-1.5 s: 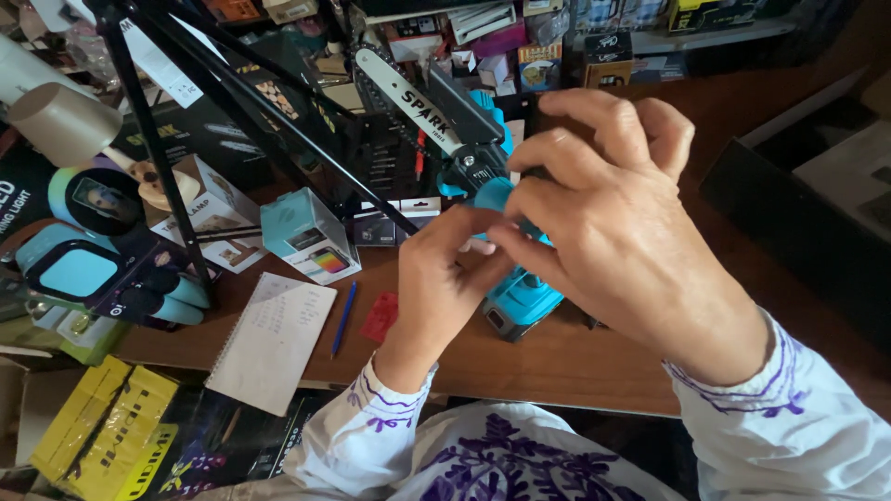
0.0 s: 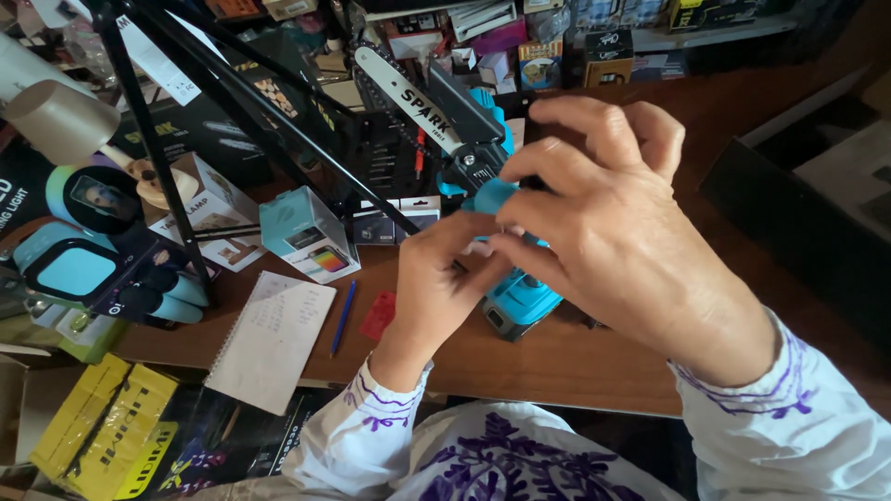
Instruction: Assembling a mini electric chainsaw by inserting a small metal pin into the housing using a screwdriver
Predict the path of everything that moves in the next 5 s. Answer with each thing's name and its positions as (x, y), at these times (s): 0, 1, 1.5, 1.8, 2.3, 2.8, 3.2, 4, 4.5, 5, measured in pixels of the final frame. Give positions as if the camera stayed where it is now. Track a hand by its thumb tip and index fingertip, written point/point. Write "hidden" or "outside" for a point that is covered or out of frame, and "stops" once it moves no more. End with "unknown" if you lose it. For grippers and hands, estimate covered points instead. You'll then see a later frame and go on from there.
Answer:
teal mini chainsaw body with black guard: (518, 271) (517, 273) (516, 270) (527, 245) (530, 242) stops
thin silver screwdriver tool: hidden hidden hidden (618, 235) (560, 316) (544, 290) (542, 286) (555, 283) (557, 279) (558, 275)
left hand: (513, 245)/(507, 235) (513, 245)/(507, 237) (510, 241)/(504, 233) (523, 257)/(502, 225) (528, 262)/(515, 229) (525, 259)/(520, 235) (522, 256)/(523, 238) (521, 253)/(519, 236) (525, 254)/(519, 237) (519, 250)/(522, 248)
right hand: (489, 242)/(520, 224) (496, 218)/(527, 240) (501, 234)/(518, 240) (686, 217)/(691, 224) (565, 348)/(550, 332) (541, 323)/(538, 311) (546, 324)/(544, 307) (566, 322)/(561, 305) (573, 311)/(567, 292) (600, 306)/(584, 284)

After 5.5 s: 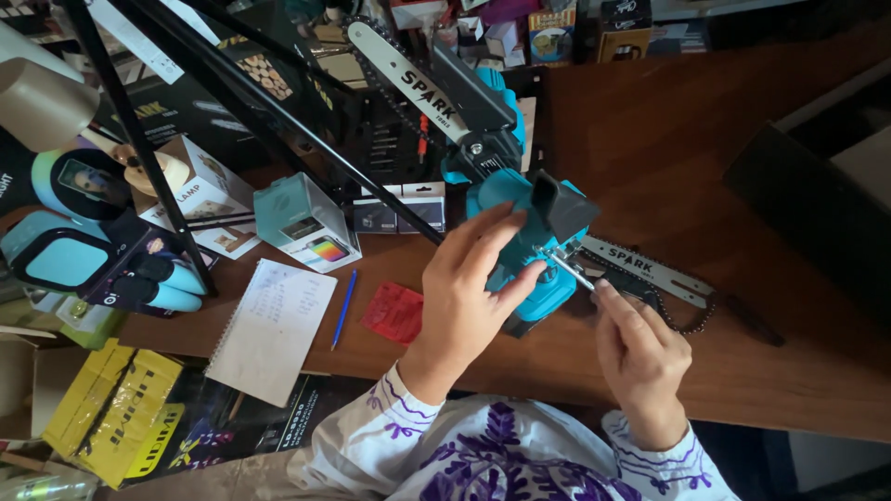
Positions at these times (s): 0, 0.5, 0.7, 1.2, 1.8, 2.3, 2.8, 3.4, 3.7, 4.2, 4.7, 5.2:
thin silver screwdriver tool: (574, 273) (575, 270) (576, 267) (573, 273) (653, 320) (609, 308) (593, 291) (604, 277) (603, 275) (597, 270) (593, 270) (627, 295)
right hand: (613, 300)/(604, 286) (606, 293)/(601, 282) (614, 291)/(601, 283) (597, 299)/(590, 286) (608, 303)/(618, 305) (579, 287)/(581, 280) (584, 297)/(595, 292) (611, 280)/(605, 283) (611, 278)/(605, 279) (606, 276)/(604, 277) (607, 274)/(600, 275) (641, 303)/(639, 304)

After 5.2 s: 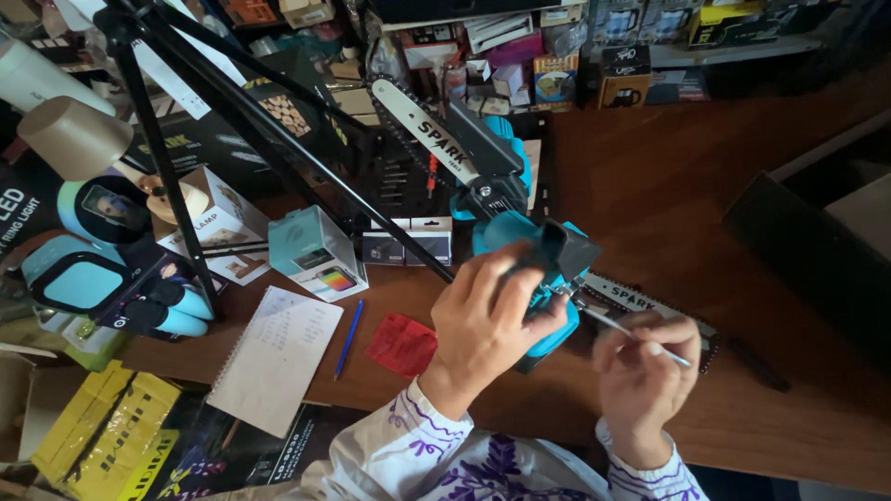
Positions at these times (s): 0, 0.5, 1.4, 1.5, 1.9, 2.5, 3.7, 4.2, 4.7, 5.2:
left hand: (562, 286)/(535, 275) (565, 291)/(545, 290) (544, 292)/(539, 286) (542, 292)/(537, 285) (538, 298)/(532, 276) (534, 298)/(528, 270) stops
right hand: (648, 343)/(645, 345) (663, 337)/(621, 344) (550, 294)/(565, 293) (547, 291)/(564, 291) (552, 292)/(564, 299) (554, 293)/(565, 300) (550, 307)/(571, 294) (551, 290)/(564, 297) (557, 294)/(557, 302) (552, 290)/(564, 296)

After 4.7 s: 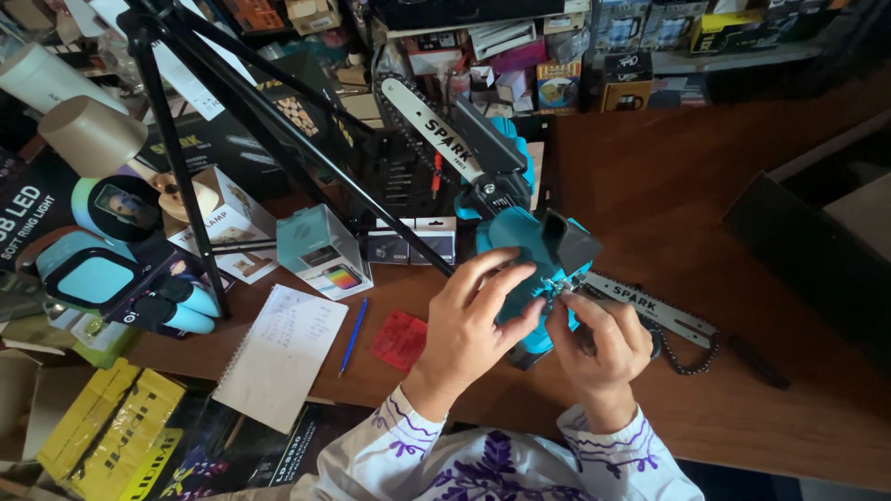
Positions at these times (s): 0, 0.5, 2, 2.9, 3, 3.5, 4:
left hand: (539, 295)/(533, 264) (541, 296)/(535, 264) (561, 295)/(518, 255) (546, 296)/(513, 250) (550, 296)/(512, 249) (548, 293)/(509, 244) (542, 300)/(509, 246)
right hand: (563, 292)/(564, 300) (558, 288)/(570, 293) (600, 306)/(595, 297) (566, 280)/(587, 243) stops

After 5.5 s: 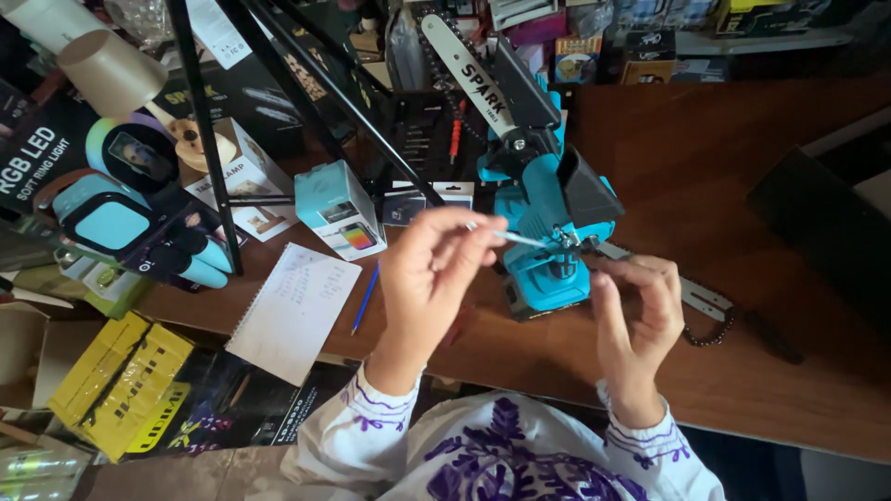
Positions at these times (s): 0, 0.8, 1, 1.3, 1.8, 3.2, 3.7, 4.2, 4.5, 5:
teal mini chainsaw body with black guard: (557, 234) (550, 231) (550, 231) (549, 232) (550, 232) (554, 228) (549, 227) (540, 233) (536, 235) (524, 237)
thin silver screwdriver tool: (512, 237) (516, 216) (516, 217) (518, 216) (497, 247) (496, 233) (514, 221) stops
left hand: (491, 233)/(492, 223) (495, 209)/(493, 201) (499, 210)/(495, 202) (499, 209)/(495, 199) (492, 237)/(492, 225) (506, 249)/(522, 231) (512, 226)/(523, 204) (503, 220)/(514, 205) (503, 220)/(511, 210) (503, 219)/(512, 217)
right hand: (594, 277)/(605, 262) (565, 256)/(575, 251) (565, 256)/(575, 251) (565, 255)/(577, 252) (552, 303)/(569, 288) (572, 267)/(586, 261) (566, 252)/(574, 261) (569, 249)/(580, 266) (563, 250)/(575, 262) (558, 266)/(618, 230)

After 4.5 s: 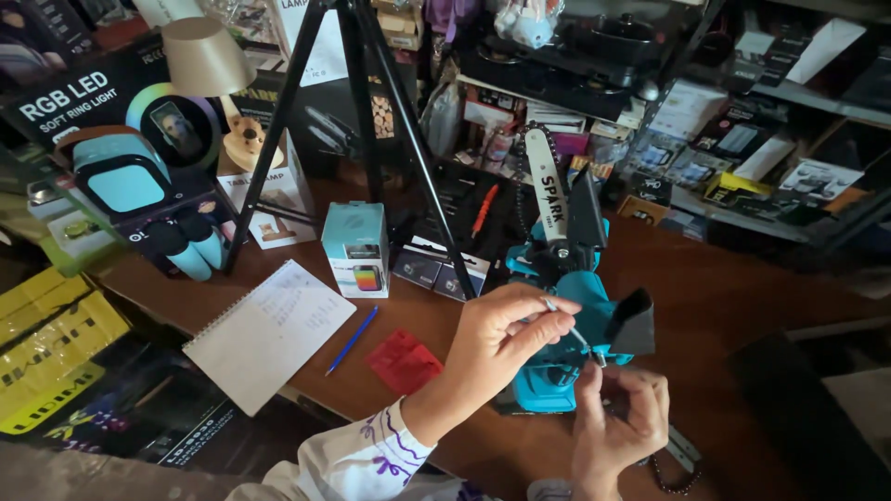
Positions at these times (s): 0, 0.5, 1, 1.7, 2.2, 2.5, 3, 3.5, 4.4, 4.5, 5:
teal mini chainsaw body with black guard: (578, 341) (580, 343) (581, 343) (580, 342) (580, 344) (578, 345) (580, 345) (580, 347) (574, 347) (579, 347) (604, 344)
thin silver screwdriver tool: (571, 327) (570, 328) (571, 326) (575, 328) (577, 332) (577, 332) (580, 331) (578, 326) (578, 328) (580, 329) (627, 386)
left hand: (566, 322)/(572, 314) (567, 321)/(569, 320) (568, 323)/(571, 319) (571, 323)/(574, 321) (577, 327)/(578, 325) (586, 334)/(577, 327) (582, 334)/(587, 322) (582, 333)/(591, 304) (579, 333)/(596, 304) (578, 334)/(590, 306) (607, 455)/(621, 437)
right hand: (590, 360)/(597, 374) (595, 378)/(654, 360) (598, 357)/(630, 328) (598, 357)/(634, 331) (596, 361)/(632, 335) (597, 360)/(630, 334) (599, 360)/(633, 335) (597, 361)/(634, 335) (611, 387)/(646, 337) (643, 396)/(662, 356) (586, 437)/(592, 424)

